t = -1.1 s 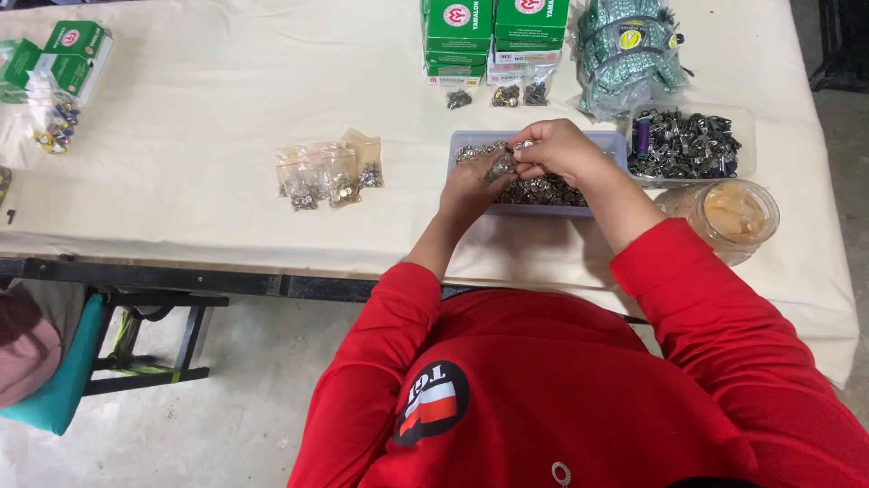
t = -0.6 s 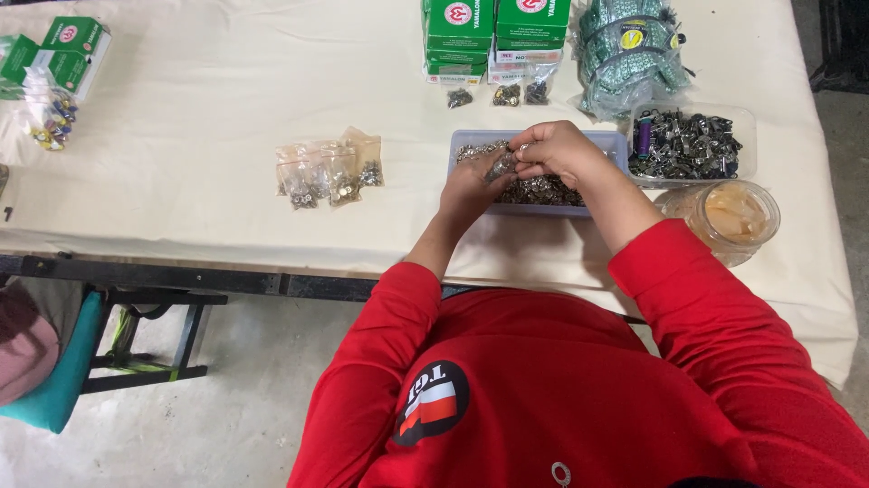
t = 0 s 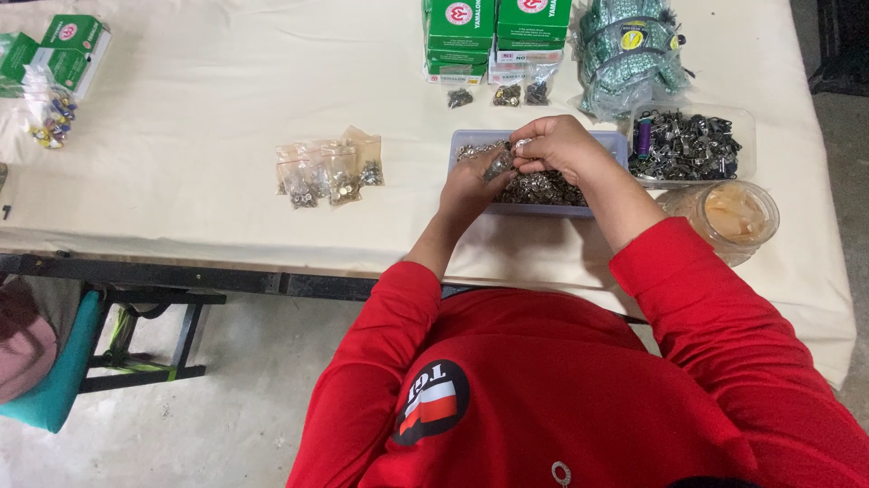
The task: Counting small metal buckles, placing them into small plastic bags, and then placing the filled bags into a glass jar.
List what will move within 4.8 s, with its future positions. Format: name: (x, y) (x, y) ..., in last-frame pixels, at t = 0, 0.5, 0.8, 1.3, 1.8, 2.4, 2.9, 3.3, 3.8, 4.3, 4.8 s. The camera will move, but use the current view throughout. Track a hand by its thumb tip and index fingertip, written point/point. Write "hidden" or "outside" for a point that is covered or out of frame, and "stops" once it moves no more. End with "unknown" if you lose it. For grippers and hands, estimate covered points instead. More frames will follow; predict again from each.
right hand: (516, 152)/(511, 139) (531, 140)/(524, 129) (525, 150)/(517, 137) (522, 147)/(511, 137) (519, 152)/(515, 140) (521, 142)/(512, 132) (524, 148)/(517, 134) (516, 150)/(505, 140) (533, 146)/(523, 131) (518, 149)/(506, 138) (514, 150)/(501, 143)

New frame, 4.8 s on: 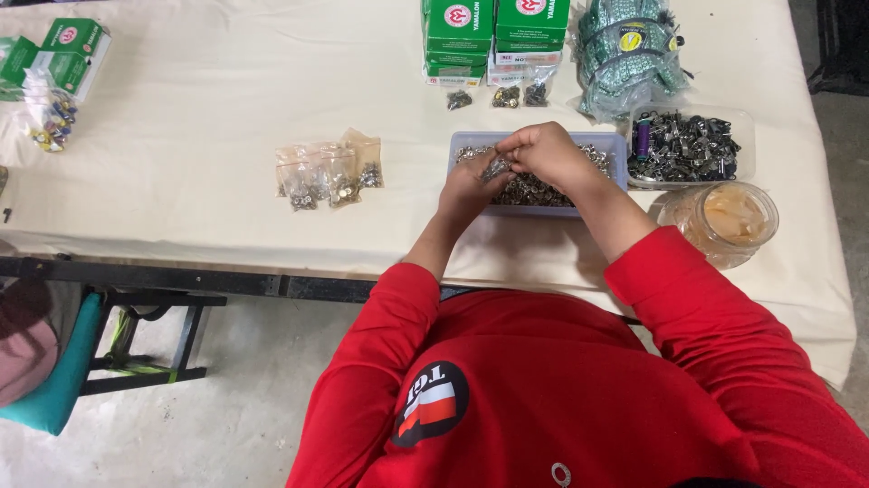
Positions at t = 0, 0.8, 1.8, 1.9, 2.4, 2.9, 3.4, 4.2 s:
small clear plastic bag: (494, 168) (496, 168) (495, 168) (496, 168) (494, 162) (510, 159) (496, 190) (327, 191)
left hand: (513, 176)/(504, 148) (513, 176)/(502, 147) (512, 175)/(505, 148) (511, 173)/(505, 145) (511, 169)/(502, 144) (521, 187)/(513, 136) (524, 219)/(523, 207) (347, 198)/(351, 191)
right hand: (513, 152)/(500, 146) (516, 153)/(497, 145) (522, 147)/(502, 135) (527, 130)/(516, 121) (507, 125)/(495, 115) (519, 148)/(519, 144) (500, 195)/(482, 165) (653, 213)/(647, 181)

